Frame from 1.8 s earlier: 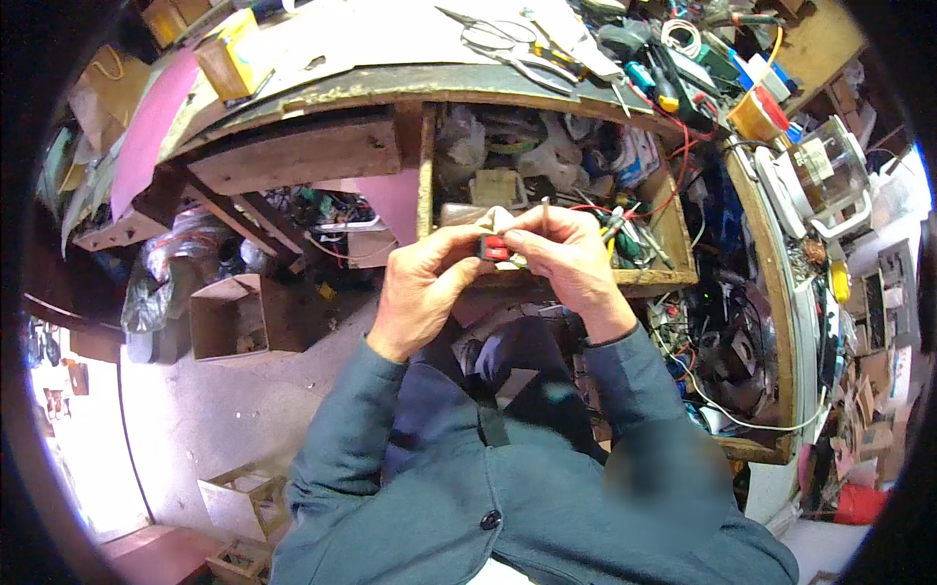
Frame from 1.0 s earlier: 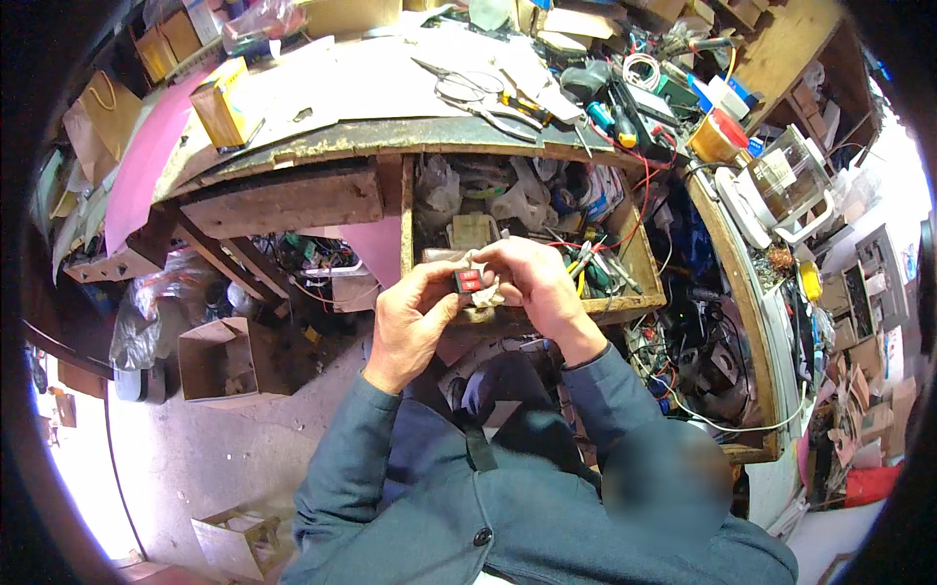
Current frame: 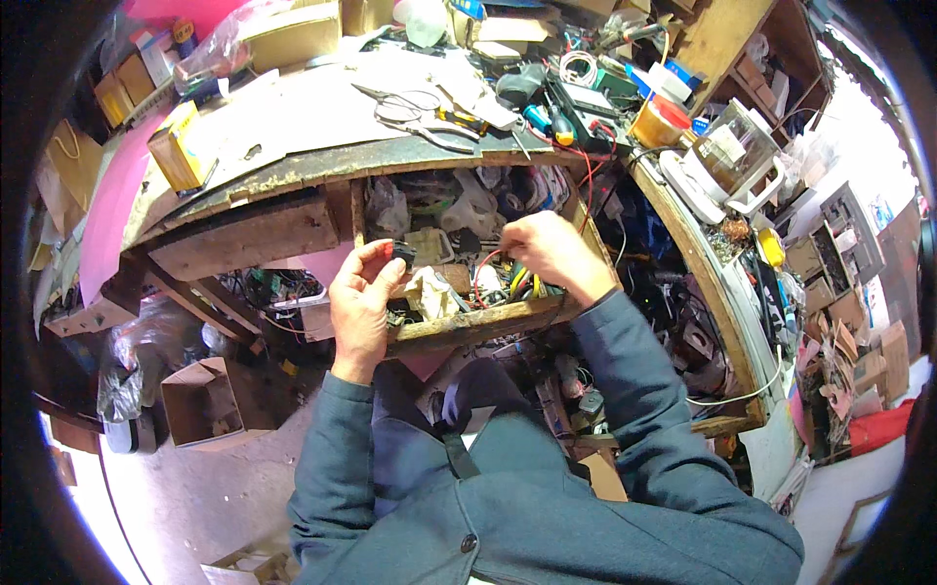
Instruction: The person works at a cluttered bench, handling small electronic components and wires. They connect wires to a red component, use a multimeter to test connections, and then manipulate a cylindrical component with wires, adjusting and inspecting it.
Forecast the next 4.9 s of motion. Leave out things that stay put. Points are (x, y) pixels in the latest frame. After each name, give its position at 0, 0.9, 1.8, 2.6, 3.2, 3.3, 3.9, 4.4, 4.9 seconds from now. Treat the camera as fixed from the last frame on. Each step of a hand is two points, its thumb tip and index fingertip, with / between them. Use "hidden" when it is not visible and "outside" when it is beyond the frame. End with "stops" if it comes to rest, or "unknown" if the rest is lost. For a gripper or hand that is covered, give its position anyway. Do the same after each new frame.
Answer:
red and black rocker switch: (401, 253) (428, 263) (419, 259) (425, 262) (425, 265) (424, 266) (481, 223) (376, 225) (411, 246)
pair of multimeter probes with leads: hidden (578, 267) (549, 202) (523, 233) (582, 210) (567, 205) (523, 224) (555, 344) (509, 271)
left hand: (398, 264)/(390, 242) (427, 278)/(422, 251) (412, 267)/(405, 243) (417, 270)/(413, 248) (416, 273)/(414, 251) (416, 273)/(414, 252) (479, 214)/(472, 199) (386, 236)/(374, 219) (398, 253)/(401, 237)
right hand: (510, 249)/(505, 247) (599, 269)/(581, 271) (529, 215)/(530, 209) (505, 252)/(501, 210) (564, 232)/(568, 233) (562, 228)/(564, 232) (508, 247)/(497, 235) (557, 309)/(536, 316) (503, 243)/(498, 247)

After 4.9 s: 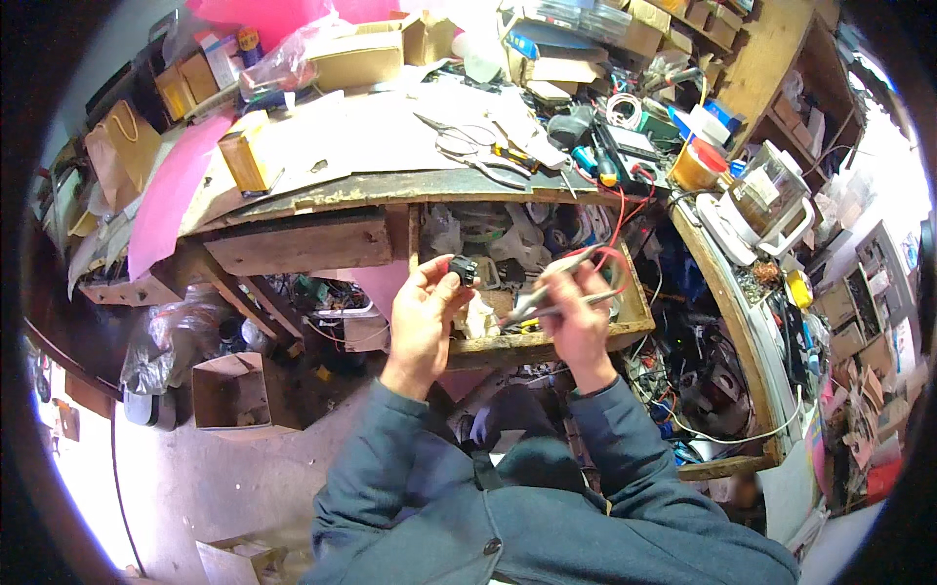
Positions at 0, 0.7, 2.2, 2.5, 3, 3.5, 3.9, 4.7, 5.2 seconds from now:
red and black rocker switch: (463, 269) (461, 272) (469, 273) (469, 278) (462, 282) stops
pair of multimeter probes with leads: (550, 298) (538, 270) (535, 272) stops
left hand: (451, 274)/(454, 260) (448, 273)/(460, 264) (458, 275)/(473, 273) (459, 279)/(474, 273) (448, 273)/(460, 273) (448, 274)/(457, 275) stops
right hand: (547, 273)/(542, 276) (555, 253)/(551, 249) (549, 254)/(540, 254) (543, 257)/(537, 259) (537, 257)/(529, 260) (535, 258)/(526, 261) (529, 260)/(522, 264) stops

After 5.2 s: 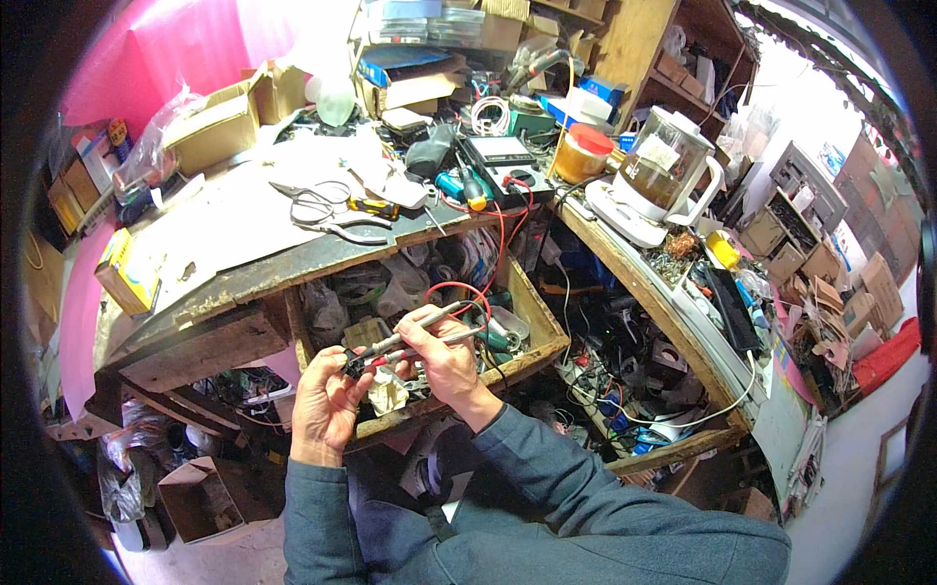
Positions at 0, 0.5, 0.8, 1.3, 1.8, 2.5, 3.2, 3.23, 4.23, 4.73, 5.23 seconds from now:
right hand: (406, 323)/(402, 328) (411, 318)/(407, 323) (421, 309)/(414, 316) (415, 314)/(410, 319) (410, 318)/(405, 324) (408, 320)/(403, 325) (405, 319)/(401, 325) (404, 319)/(401, 325) (399, 325)/(397, 328) stops

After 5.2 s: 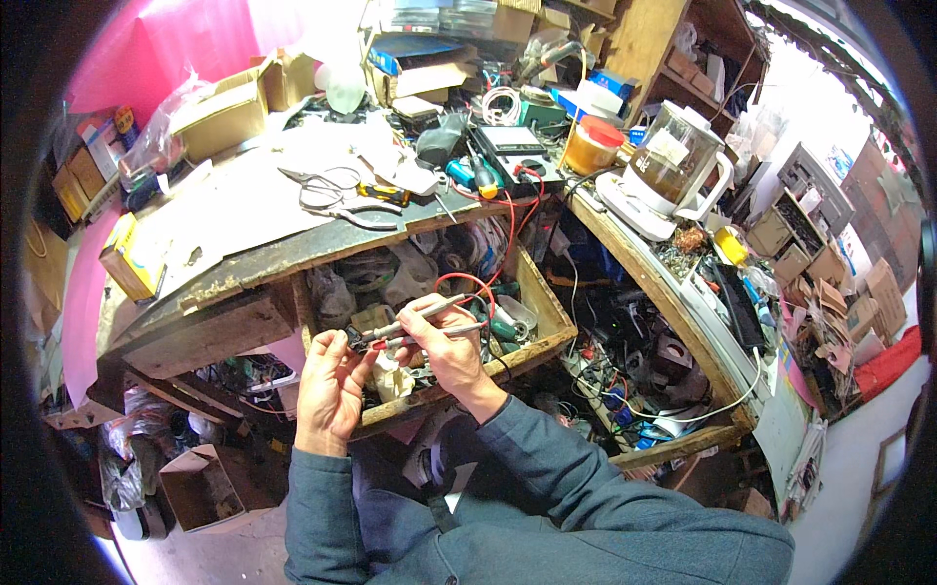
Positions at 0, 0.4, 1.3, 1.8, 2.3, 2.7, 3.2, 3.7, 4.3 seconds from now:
left hand: (338, 334)/(339, 333) (335, 335)/(339, 334) (339, 332)/(351, 336) (343, 334)/(349, 334) (339, 334)/(349, 336) (362, 348)/(354, 327) stops

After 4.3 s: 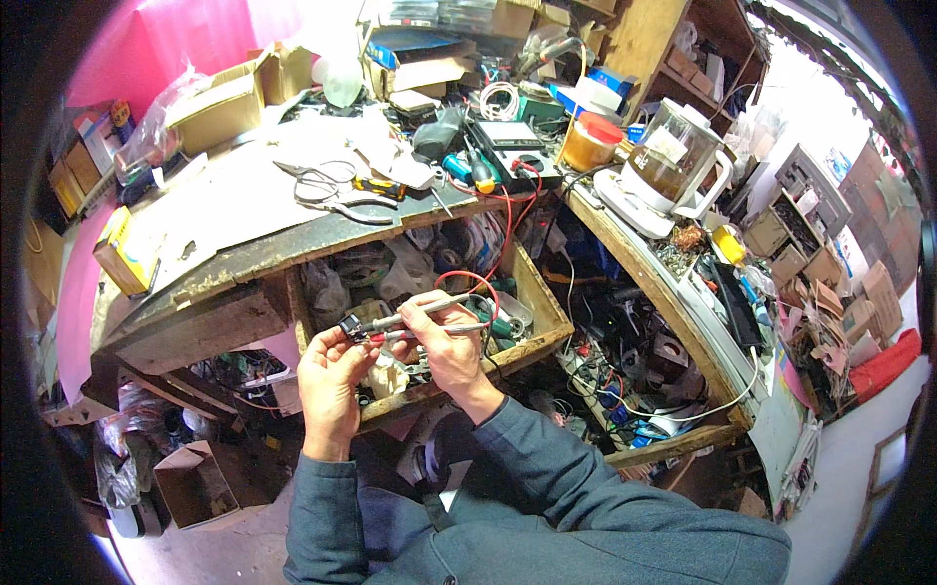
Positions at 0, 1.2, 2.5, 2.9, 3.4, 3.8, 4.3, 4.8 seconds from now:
red and black rocker switch: (353, 329) (355, 328) (351, 332) (350, 332) (352, 333) (351, 332) (365, 327) (378, 330)
pair of multimeter probes with leads: (416, 322) (428, 321) (420, 322) (418, 321) (420, 321) (424, 319) (444, 304) (482, 291)
left hand: (362, 341)/(350, 326) (367, 341)/(356, 326) (368, 344)/(362, 330) (365, 345)/(356, 329) (368, 345)/(356, 327) (368, 343)/(351, 323) (378, 341)/(358, 316) (389, 348)/(368, 318)
right hand: (407, 308)/(405, 311) (425, 302)/(420, 303) (419, 304)/(414, 308) (416, 305)/(411, 309) (420, 304)/(414, 308) (427, 298)/(421, 303) (449, 274)/(442, 288) (473, 309)/(472, 293)

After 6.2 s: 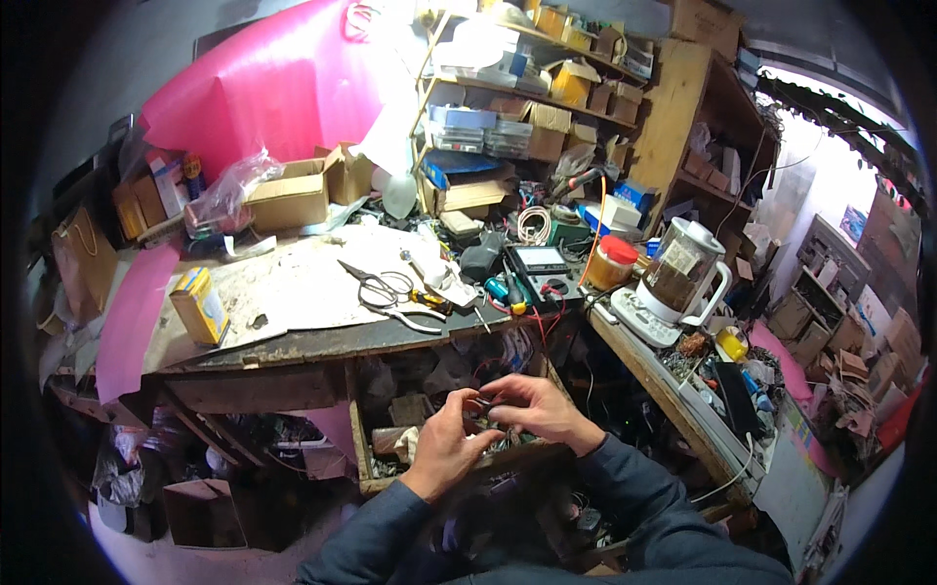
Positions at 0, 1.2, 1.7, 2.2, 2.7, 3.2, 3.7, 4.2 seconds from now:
red and black rocker switch: (482, 401) (567, 105) hidden hidden hidden hidden hidden hidden
yellow and black screwdriver: (430, 301) (430, 301) (430, 301) (430, 301) (423, 296) (457, 306) hidden hidden
left hand: (498, 434)/(478, 402) (545, 477)/(543, 460) (548, 477)/(553, 460) (543, 464)/(554, 440) (510, 460)/(502, 452) (430, 435)/(427, 435) (430, 443)/(429, 442) (430, 444)/(429, 442)
right hand: (495, 408)/(488, 391) (555, 108)/(557, 100) (552, 97)/(556, 92) (475, 203)/(469, 202) (432, 295)/(436, 288) (465, 309)/(474, 296) (535, 409)/(544, 401) (484, 341)/(492, 338)

